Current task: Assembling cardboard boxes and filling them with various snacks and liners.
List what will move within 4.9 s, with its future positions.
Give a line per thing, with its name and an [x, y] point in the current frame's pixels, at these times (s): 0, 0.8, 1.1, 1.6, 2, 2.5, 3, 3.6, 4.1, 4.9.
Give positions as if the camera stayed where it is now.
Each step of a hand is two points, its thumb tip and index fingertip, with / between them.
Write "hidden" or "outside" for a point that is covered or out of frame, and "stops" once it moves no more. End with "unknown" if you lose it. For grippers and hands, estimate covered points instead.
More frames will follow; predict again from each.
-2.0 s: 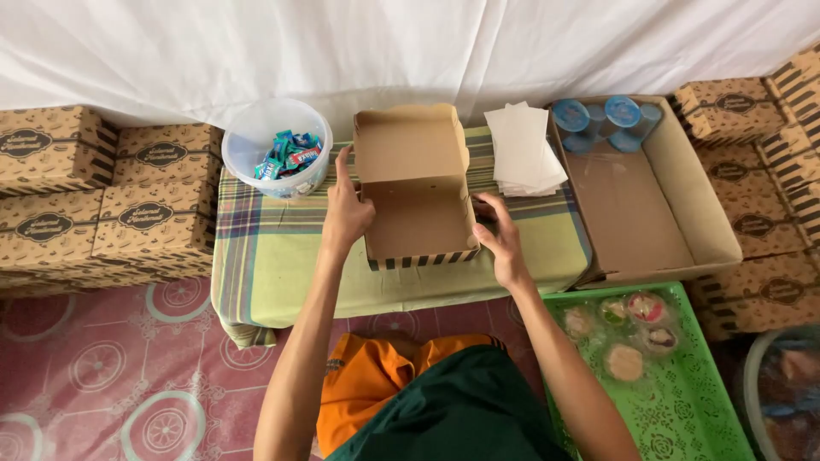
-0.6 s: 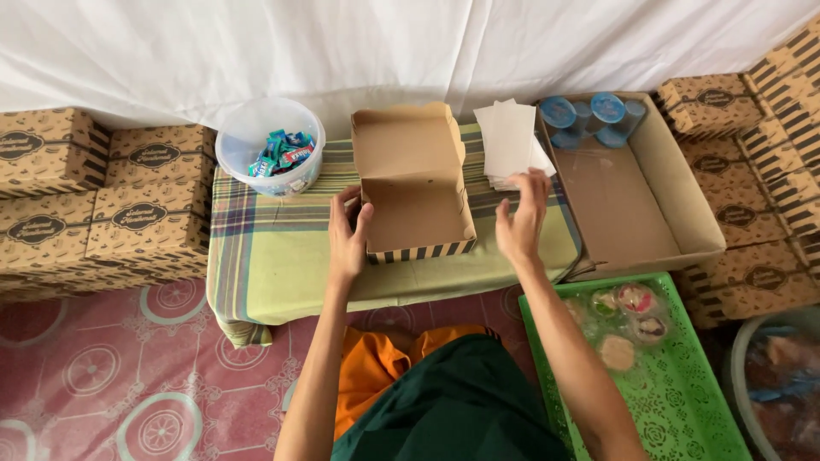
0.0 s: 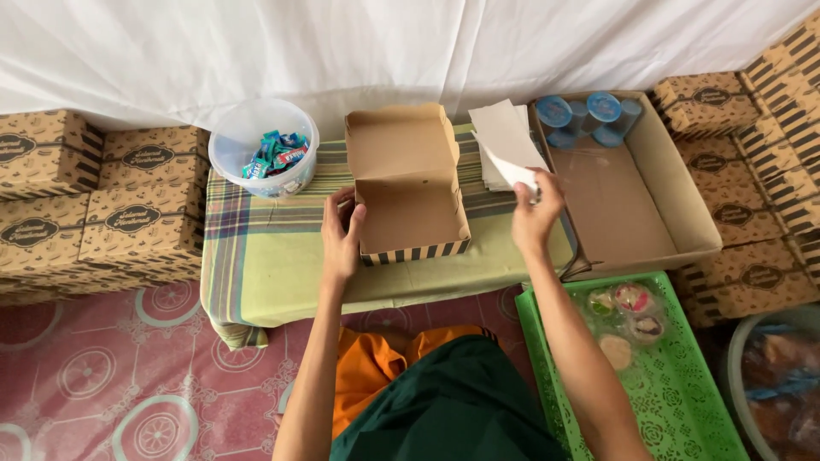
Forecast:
white paper napkin liner: [507, 146] [523, 213] [522, 214] [518, 212] [517, 213] [518, 203] [515, 205] [536, 209] [516, 212] [539, 206]
right hand: [515, 182]/[523, 178] [521, 248]/[527, 220] [524, 241]/[518, 226] [525, 243]/[527, 208] [542, 230]/[531, 213] [544, 225]/[540, 221] [539, 229]/[540, 225] [560, 214]/[562, 212] [531, 246]/[535, 233] [574, 186]/[579, 183]

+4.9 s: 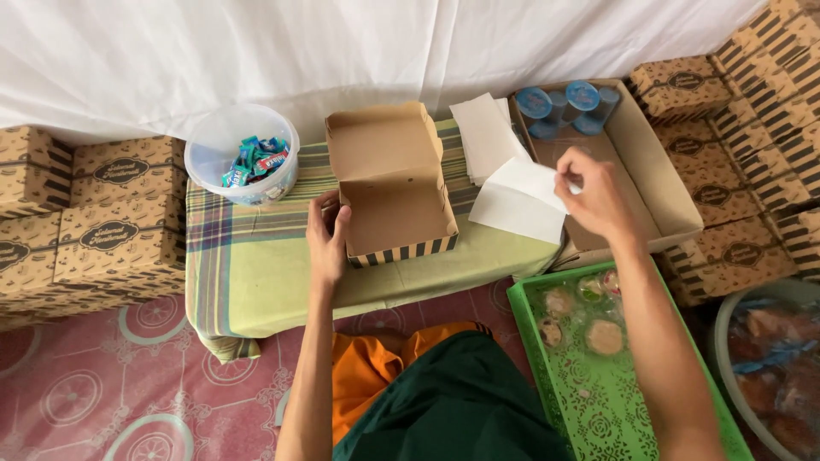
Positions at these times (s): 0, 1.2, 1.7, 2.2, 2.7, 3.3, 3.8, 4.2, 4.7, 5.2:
white paper napkin liner: [520, 200] [519, 186] [460, 128] [379, 197] [381, 217] [387, 219] [392, 215] [390, 220] stops
left hand: [348, 207]/[341, 192] [346, 205]/[339, 191] [341, 206]/[335, 190] [334, 206]/[335, 191] [356, 217]/[337, 186] [353, 224]/[340, 187] [353, 222]/[340, 187] stops
right hand: [554, 178]/[559, 175] [558, 185]/[553, 166] [488, 130]/[479, 108] [408, 225]/[388, 222] [394, 200]/[380, 176] [401, 210]/[388, 198] [400, 195]/[396, 194] [402, 175]/[390, 164] [386, 222]/[364, 199] [382, 223]/[364, 199]

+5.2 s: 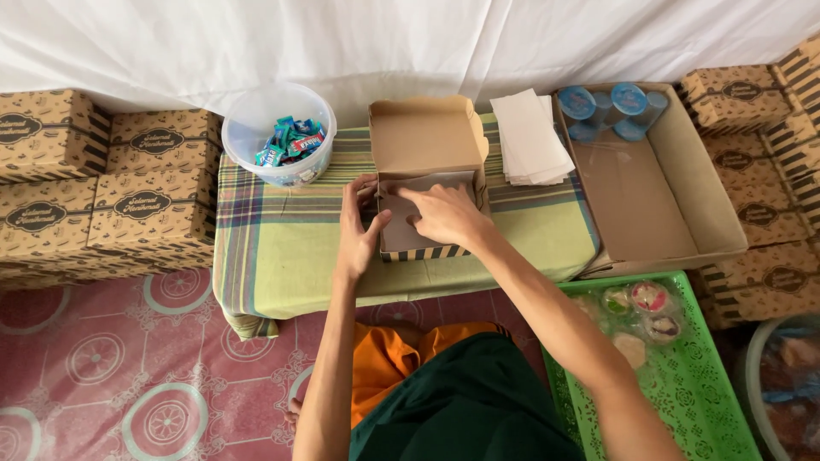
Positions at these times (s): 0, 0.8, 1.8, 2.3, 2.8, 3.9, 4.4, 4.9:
left hand: [393, 212]/[378, 175] [382, 198]/[377, 174] [375, 192]/[375, 173] [378, 195]/[374, 173] [374, 199]/[367, 163] [392, 182]/[390, 179] stops
right hand: [414, 217]/[397, 191] [401, 212]/[386, 187] [478, 184]/[481, 190] [476, 187]/[484, 196] [473, 180]/[482, 194] [537, 135]/[540, 138] [589, 123]/[596, 121] [588, 119]/[583, 128]

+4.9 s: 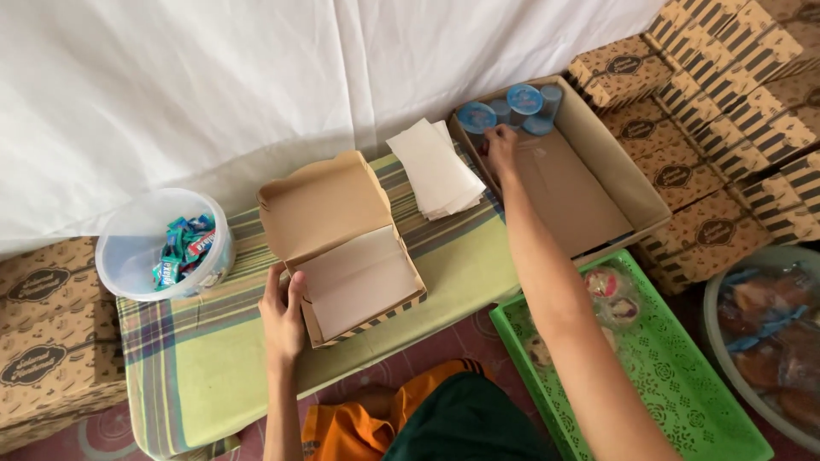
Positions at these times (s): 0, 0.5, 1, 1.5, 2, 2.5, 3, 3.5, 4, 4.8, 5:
water cup with blue lid: [478, 122] [501, 119] [447, 237] [450, 239] [434, 260] [420, 264] [406, 268] [333, 279] [318, 298] [325, 295] [325, 295]
left hand: [301, 273]/[300, 265] [299, 274]/[301, 267] [294, 273]/[298, 264] [293, 274]/[296, 266] [292, 276]/[296, 267] [289, 275]/[293, 269] [286, 276]/[291, 270] [284, 277]/[289, 268] [266, 279]/[283, 259] [294, 274]/[289, 264] [295, 271]/[291, 263]
right hand: [487, 127]/[486, 136] [513, 128]/[514, 142] [461, 239]/[465, 249] [434, 268]/[461, 218] [420, 262]/[436, 236] [398, 266]/[417, 236] [387, 270]/[398, 242] [318, 311]/[328, 253] [293, 315]/[314, 274] [441, 193]/[436, 188] [512, 171]/[507, 162]

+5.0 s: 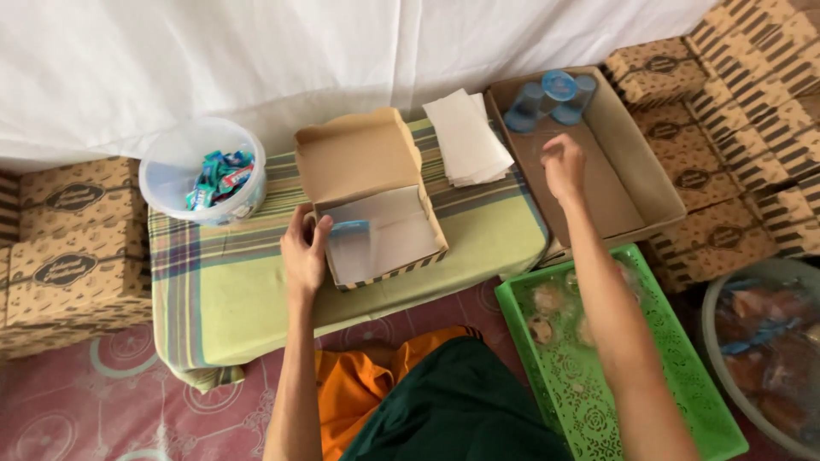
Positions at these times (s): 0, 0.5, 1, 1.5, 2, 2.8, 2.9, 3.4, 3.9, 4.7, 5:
thin clear straw: hidden hidden [546, 143] [579, 135] [523, 112] [349, 203] [348, 204] hidden hidden hidden hidden
right hand: [546, 158]/[544, 148] [535, 167]/[535, 148] [541, 157]/[546, 155] [558, 155]/[567, 151] [529, 135]/[530, 127] [374, 207]/[374, 211] [374, 207]/[374, 212] [403, 195]/[406, 207] [579, 261]/[580, 262] [551, 332]/[562, 324] [546, 335]/[564, 325]

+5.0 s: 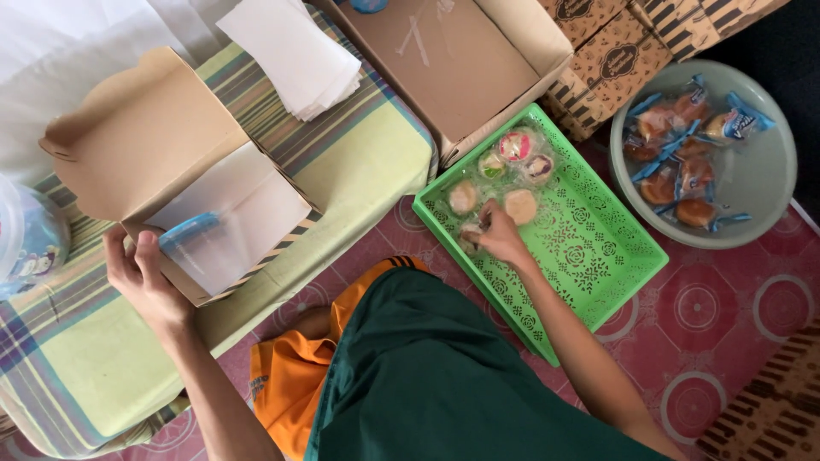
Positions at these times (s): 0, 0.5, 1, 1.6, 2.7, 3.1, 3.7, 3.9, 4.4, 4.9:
plastic-wrapped cupcake with purple spots: [471, 237] [478, 195] [323, 230] [301, 257] [334, 279] [326, 242] [305, 247] [302, 260] [277, 229] [234, 220]
left hand: [146, 243]/[146, 229] [73, 282]/[72, 254] [277, 253]/[264, 240] [235, 261]/[240, 263] [294, 265]/[288, 266] [279, 260]/[274, 269] [257, 258]/[255, 261] [251, 258]/[248, 260] [203, 260]/[203, 264] [149, 253]/[156, 248]
right hand: [466, 236]/[479, 218] [492, 191]/[501, 158] [332, 236]/[342, 188] [312, 235]/[319, 223] [314, 263]/[309, 241] [327, 205]/[334, 203] [319, 221]/[318, 204] [301, 238]/[299, 206] [280, 248]/[273, 202] [231, 248]/[207, 173]

